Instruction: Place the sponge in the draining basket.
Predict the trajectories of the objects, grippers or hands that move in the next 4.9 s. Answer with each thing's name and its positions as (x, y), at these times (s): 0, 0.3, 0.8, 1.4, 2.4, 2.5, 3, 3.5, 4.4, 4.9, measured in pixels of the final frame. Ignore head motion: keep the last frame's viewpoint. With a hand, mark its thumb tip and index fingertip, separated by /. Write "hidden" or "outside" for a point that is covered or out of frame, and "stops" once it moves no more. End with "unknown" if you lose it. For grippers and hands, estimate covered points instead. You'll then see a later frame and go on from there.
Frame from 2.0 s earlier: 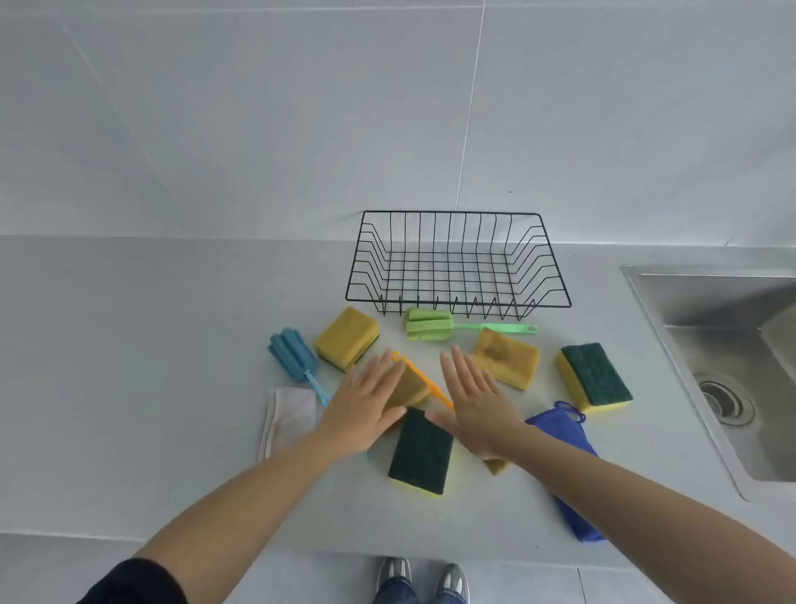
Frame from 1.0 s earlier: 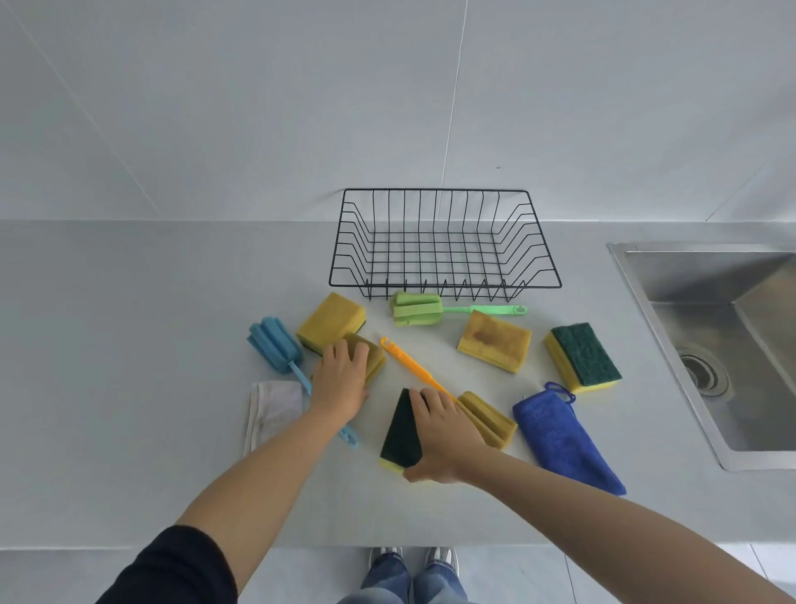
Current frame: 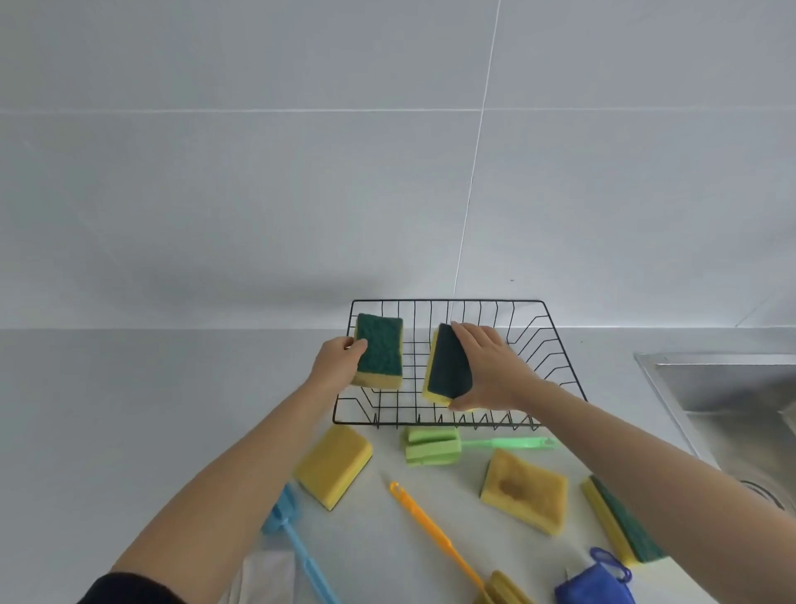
yellow and green sponge: (378, 350) (402, 338) (402, 348) (396, 347) (398, 360) stops
yellow and dark green sponge: (449, 365) (451, 345) (432, 348) (429, 350) (436, 360) stops
yellow and green sponge: (333, 465) (333, 465) (333, 465) (333, 465) (333, 465) (333, 465) (345, 452) (338, 449) (388, 330) (395, 332)
stained yellow and green sponge: (525, 491) (525, 491) (525, 491) (525, 491) (525, 491) (525, 491) (511, 479) (507, 492) (450, 329) (433, 333)
left hand: (360, 339)/(367, 344) (386, 327)/(392, 333) (386, 340)/(388, 341) (396, 368)/(399, 330) (347, 394)/(346, 357) (344, 423)/(338, 401) (353, 483)/(337, 450) (338, 478)/(322, 442) (377, 325)/(378, 324) (383, 326)/(388, 329)
right hand: (445, 405)/(449, 318) (452, 374)/(447, 309) (435, 372)/(426, 318) (432, 370)/(425, 320) (435, 412)/(440, 347) (451, 431)/(455, 364) (501, 507)/(495, 453) (513, 519)/(499, 460) (452, 321)/(443, 320) (439, 324)/(434, 329)

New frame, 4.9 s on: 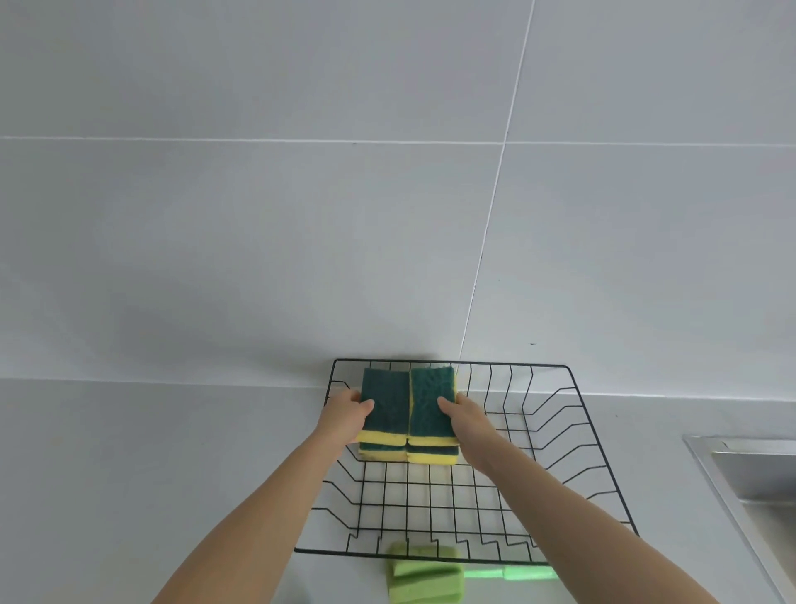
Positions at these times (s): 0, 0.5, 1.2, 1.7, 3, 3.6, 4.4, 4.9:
yellow and green sponge: (384, 405) (385, 409) (379, 423) stops
yellow and green sponge: outside outside outside outside (594, 528) (405, 388) stops
left hand: (369, 400)/(376, 401) (370, 403)/(371, 397) (463, 423)/(439, 358) outside/(671, 581) (585, 521)/(550, 464) (392, 387)/(389, 356) (393, 413)/(374, 363) outside/(572, 523)
right hand: (440, 398)/(433, 400) (442, 405)/(438, 400) (535, 443)/(566, 386) outside (610, 541)/(622, 532) (416, 394)/(426, 390) (439, 419)/(467, 368) outside/(685, 556)

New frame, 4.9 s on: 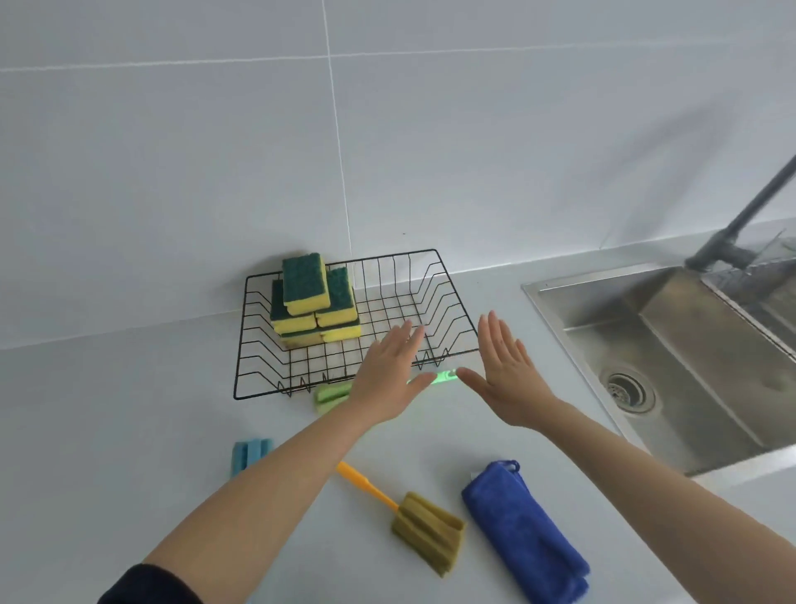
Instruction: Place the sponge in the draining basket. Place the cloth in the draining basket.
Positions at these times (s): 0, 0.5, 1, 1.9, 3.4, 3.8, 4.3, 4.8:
blue cloth: (526, 533) (526, 533) (524, 540) (444, 309) (394, 299) stops
left hand: (434, 367)/(421, 320) (515, 504)/(526, 437) (509, 518)/(534, 487) (433, 304)/(417, 307) (379, 287)/(372, 282) (359, 254)/(355, 232) (207, 382)/(184, 341) (156, 600)/(89, 577)
right hand: (456, 367)/(482, 316) (535, 513)/(567, 471) (537, 551)/(556, 551) (462, 301)/(466, 297) (410, 282)/(408, 275) (394, 269)/(402, 242) (292, 379)/(304, 326) (158, 561)/(165, 484)

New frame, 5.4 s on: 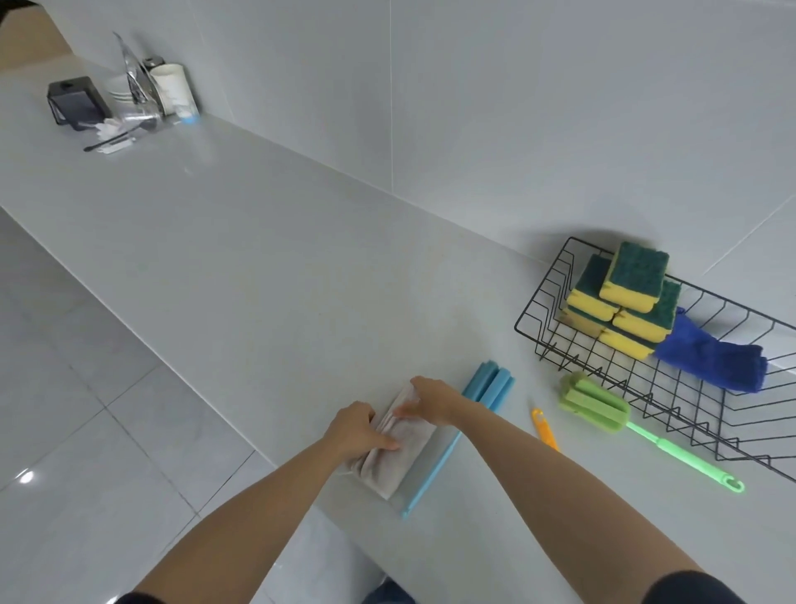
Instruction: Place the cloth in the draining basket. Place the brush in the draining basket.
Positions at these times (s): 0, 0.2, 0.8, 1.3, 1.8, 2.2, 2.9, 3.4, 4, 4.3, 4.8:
white cloth: (394, 445) (398, 442) (612, 335) (762, 346) (713, 347) (709, 352) (717, 345) stops
orange-handled sponge brush: (545, 431) (545, 431) (545, 431) (545, 431) (545, 431) (545, 431) (545, 431) (545, 431) (580, 521) (585, 511) (696, 392)
left hand: (399, 446)/(372, 433) (395, 442)/(370, 421) (611, 331)/(595, 321) (768, 336)/(759, 319) (720, 331)/(720, 322) (725, 326)/(705, 323) (735, 333)/(764, 284) (628, 464)/(635, 407) (556, 476)/(557, 473) (565, 473)/(560, 466) (652, 356)/(665, 354)
right hand: (391, 409)/(411, 385) (397, 409)/(419, 400) (634, 319)/(662, 315) outside (745, 343)/(773, 349) (764, 367)/(746, 353) outside (725, 518)/(726, 459) (593, 581)/(633, 536) (615, 585)/(633, 534) (766, 447)/(765, 391)

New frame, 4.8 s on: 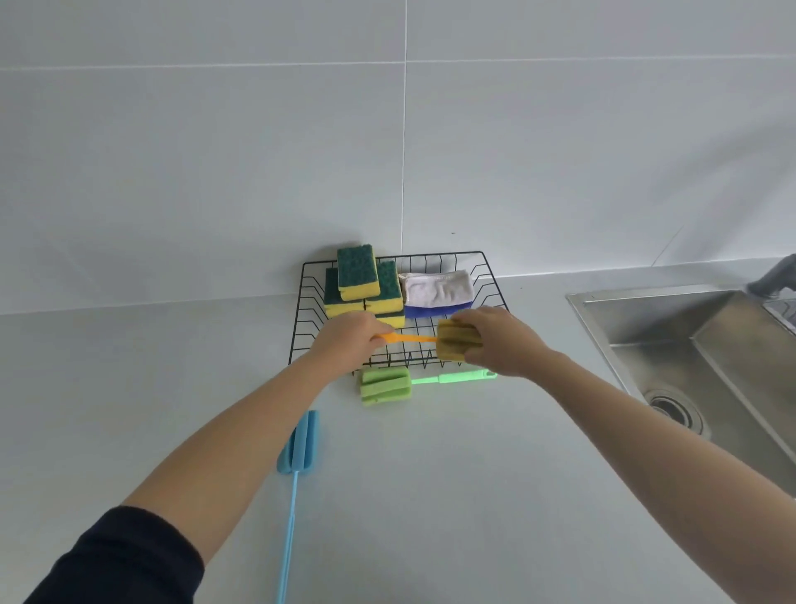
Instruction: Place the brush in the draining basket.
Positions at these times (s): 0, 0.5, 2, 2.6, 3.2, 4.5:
orange-handled sponge brush: (419, 339) (421, 326) (412, 324) stops
green sponge brush: (424, 380) (424, 380) (424, 380) (424, 380) (423, 386) (388, 340)
left hand: (383, 332)/(393, 323) (375, 324)/(385, 324) (394, 352)/(379, 352) (390, 436)/(391, 399) (370, 430)/(384, 399) (349, 331)/(352, 323)
right hand: (467, 349)/(451, 313) (464, 323)/(444, 302) (442, 324)/(457, 286) (450, 393)/(449, 375) (473, 399)/(465, 388) (422, 333)/(418, 334)

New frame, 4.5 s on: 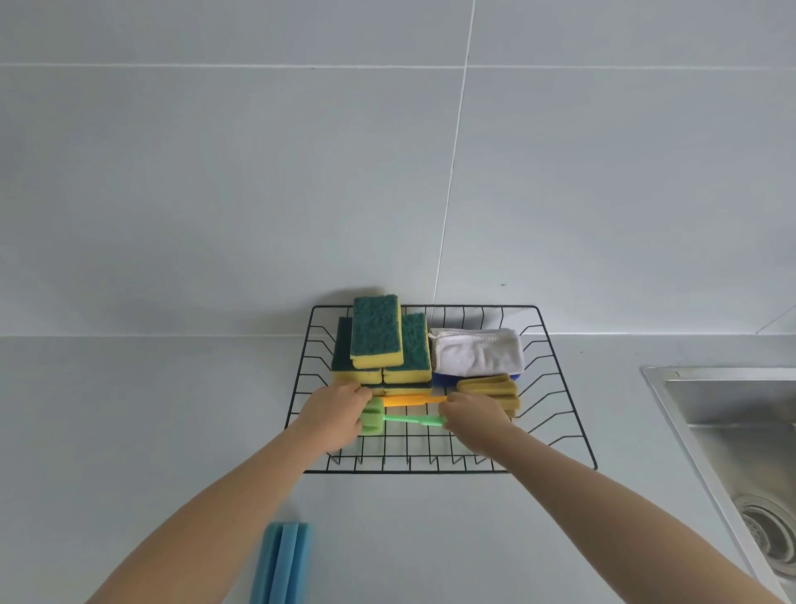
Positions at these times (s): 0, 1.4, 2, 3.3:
blue sponge brush: (281, 568) (281, 568) outside (435, 413)
left hand: (359, 407)/(365, 393) (262, 562)/(236, 490) outside (381, 409)/(383, 414)
right hand: (452, 413)/(448, 409) (309, 567)/(293, 456) (293, 584)/(225, 562) (485, 413)/(481, 386)

